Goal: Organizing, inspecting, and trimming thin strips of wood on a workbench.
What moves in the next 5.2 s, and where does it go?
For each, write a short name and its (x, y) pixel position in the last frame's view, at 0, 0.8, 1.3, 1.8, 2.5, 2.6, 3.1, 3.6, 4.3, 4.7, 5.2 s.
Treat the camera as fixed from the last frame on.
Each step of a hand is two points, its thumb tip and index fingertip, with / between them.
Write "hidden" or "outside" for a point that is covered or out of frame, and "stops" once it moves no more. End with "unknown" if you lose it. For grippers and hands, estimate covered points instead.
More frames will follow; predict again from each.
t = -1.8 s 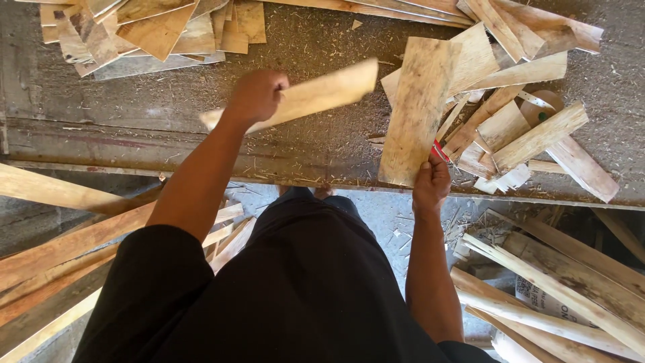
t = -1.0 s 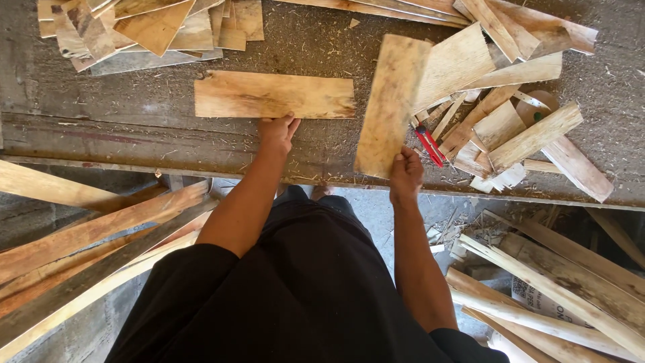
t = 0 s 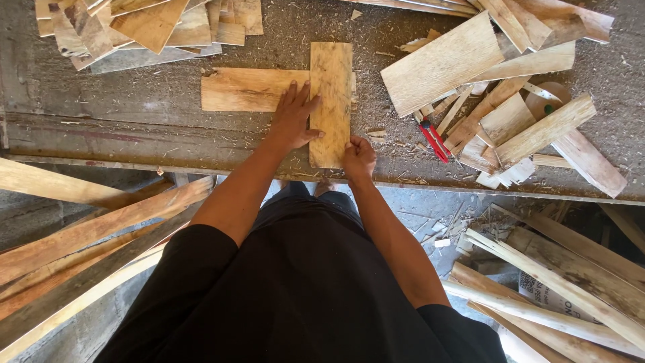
long wood strip with a ragged end: (276, 90) (277, 89) (275, 88) (278, 88) (290, 90) (290, 91) (278, 85) stops
left hand: (323, 137)/(319, 93) (323, 135)/(318, 92) (316, 131)/(315, 88) (277, 114)/(288, 71) (281, 115)/(292, 75) (280, 116)/(291, 76) (315, 121)/(314, 82) (321, 129)/(321, 87) (323, 131)/(321, 88) (330, 129)/(322, 89) (332, 125)/(329, 85)
right hand: (348, 143)/(347, 139) (336, 168)/(352, 141) (333, 169)/(349, 141) (337, 170)/(351, 141) (336, 172)/(350, 146) (336, 172)/(350, 146) (337, 171)/(352, 145) (339, 170)/(353, 145) (338, 170)/(353, 146) (339, 170)/(353, 146) (408, 147)/(425, 129)

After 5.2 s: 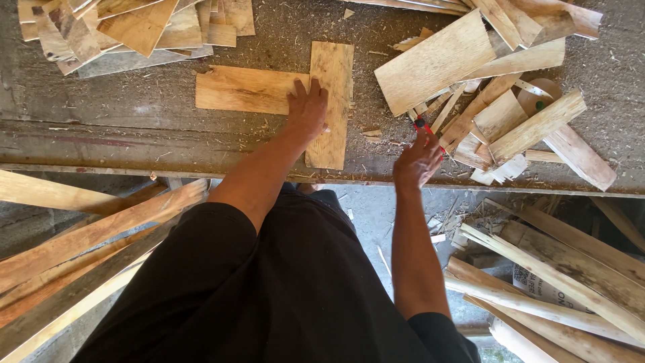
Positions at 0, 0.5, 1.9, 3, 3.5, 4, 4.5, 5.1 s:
red utility knife: (426, 132) (417, 137) (346, 162) (349, 96) (345, 101) (343, 121) (343, 123) (353, 127)
left hand: (326, 128)/(321, 89) (316, 114)/(334, 85) (326, 130)/(337, 86) (330, 107)/(341, 91) (321, 107)/(341, 88) (329, 105)/(340, 89) (339, 100)/(335, 104) (336, 104)/(337, 98)
right hand: (402, 149)/(418, 130) (408, 142)/(423, 132) (336, 170)/(347, 148) (350, 110)/(354, 88) (349, 109)/(345, 98) (347, 132)/(346, 117) (346, 134)/(347, 121) (351, 134)/(354, 119)

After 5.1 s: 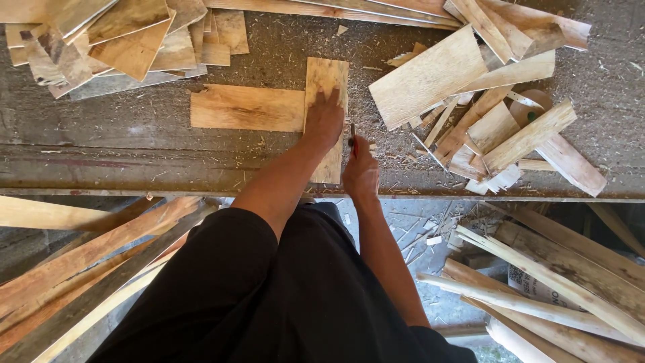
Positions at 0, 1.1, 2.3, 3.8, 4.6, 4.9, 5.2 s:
red utility knife: (354, 144) (346, 131) (351, 108) (351, 107) (350, 164) (355, 112) (350, 106)
right hand: (352, 151)/(355, 135) (352, 140)/(346, 126) (354, 117)/(352, 103) (354, 118)/(354, 98) (357, 171)/(352, 156) (356, 125)/(358, 105) (352, 114)/(353, 100)

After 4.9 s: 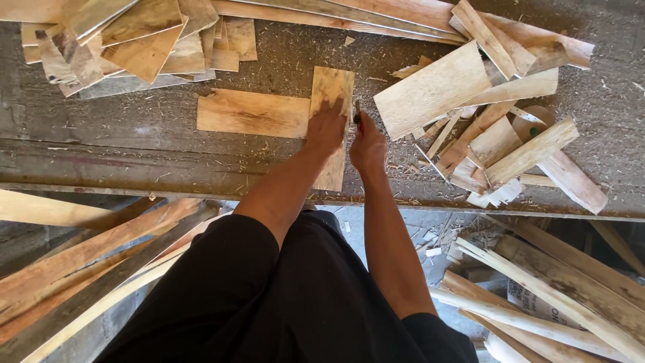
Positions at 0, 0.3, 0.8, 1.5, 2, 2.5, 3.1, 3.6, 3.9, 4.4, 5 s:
red utility knife: (358, 119) (353, 112) (349, 161) (353, 112) (347, 159) (366, 149) (361, 149) (356, 118) (355, 115) (358, 134) (355, 110)
right hand: (359, 132)/(361, 112) (355, 121)/(356, 106) (353, 169)/(350, 154) (356, 120)/(356, 106) (351, 167)/(350, 150) (363, 158)/(364, 139) (360, 162)/(367, 142) (359, 130)/(359, 114) (353, 125)/(354, 113) (360, 147)/(363, 126) (357, 118)/(358, 103)

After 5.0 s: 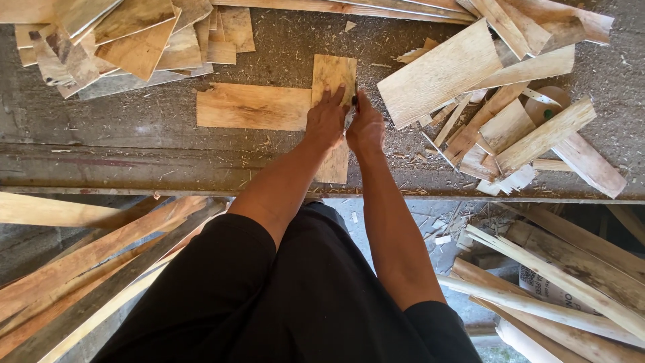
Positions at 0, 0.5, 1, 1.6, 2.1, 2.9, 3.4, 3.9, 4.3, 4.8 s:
long wood strip with a ragged end: (274, 107) (274, 107) (274, 107) (274, 107) (274, 107) (272, 114) (284, 92) (301, 126) (313, 122) (311, 131)
short mottled rectangular wood slat: (332, 119) (332, 120) (334, 117) (335, 120) (337, 122) (329, 121) (415, 121) (360, 133) (314, 140) (300, 135)
red utility knife: (356, 101) (366, 118) (358, 109) (384, 154) (402, 161) (412, 187) stops
left hand: (335, 130)/(349, 107) (335, 133)/(349, 108) (335, 131)/(351, 105) (340, 132)/(351, 104) (326, 122)/(330, 91) (286, 135)/(285, 90) (264, 96)/(262, 96) (297, 147)/(293, 141) (247, 156)/(243, 155) (248, 155)/(236, 148)
right hand: (359, 110)/(360, 93) (364, 129)/(367, 108) (359, 122)/(360, 101) (377, 174)/(384, 146) (398, 184)/(406, 153) (323, 170)/(360, 139) (418, 170)/(418, 164) (405, 160)/(401, 147) (354, 131)/(345, 125) (342, 120)/(342, 102)

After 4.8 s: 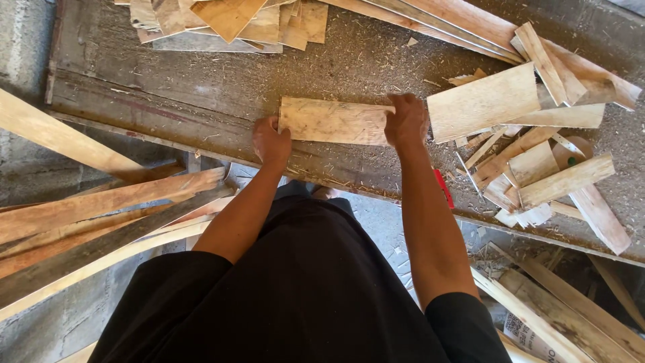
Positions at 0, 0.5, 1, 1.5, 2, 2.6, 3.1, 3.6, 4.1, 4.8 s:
long wood strip with a ragged end: (351, 121) (351, 123) (345, 125) (382, 107) (398, 110) (393, 117) (381, 113) (374, 121) (411, 117) (366, 120)
short mottled rectangular wood slat: (340, 122) (337, 122) (331, 124) (363, 121) (379, 119) (373, 125) (365, 124) (362, 129) (386, 119) (351, 116)
left hand: (288, 129)/(278, 120) (315, 121)/(323, 96) (305, 113)/(313, 107) (335, 133)/(331, 113) (390, 148)/(360, 89) (386, 157)/(361, 95) (383, 151)/(356, 95) (378, 155)/(350, 97) (361, 153)/(320, 88) (294, 109)/(291, 101)
right hand: (387, 115)/(391, 97) (384, 145)/(401, 145) (376, 146)/(395, 145) (379, 128)/(379, 139) (382, 132)/(388, 127) (398, 135)/(391, 140) (382, 134)/(379, 138) (366, 138)/(368, 133) (407, 133)/(418, 129) (398, 131)/(390, 129)

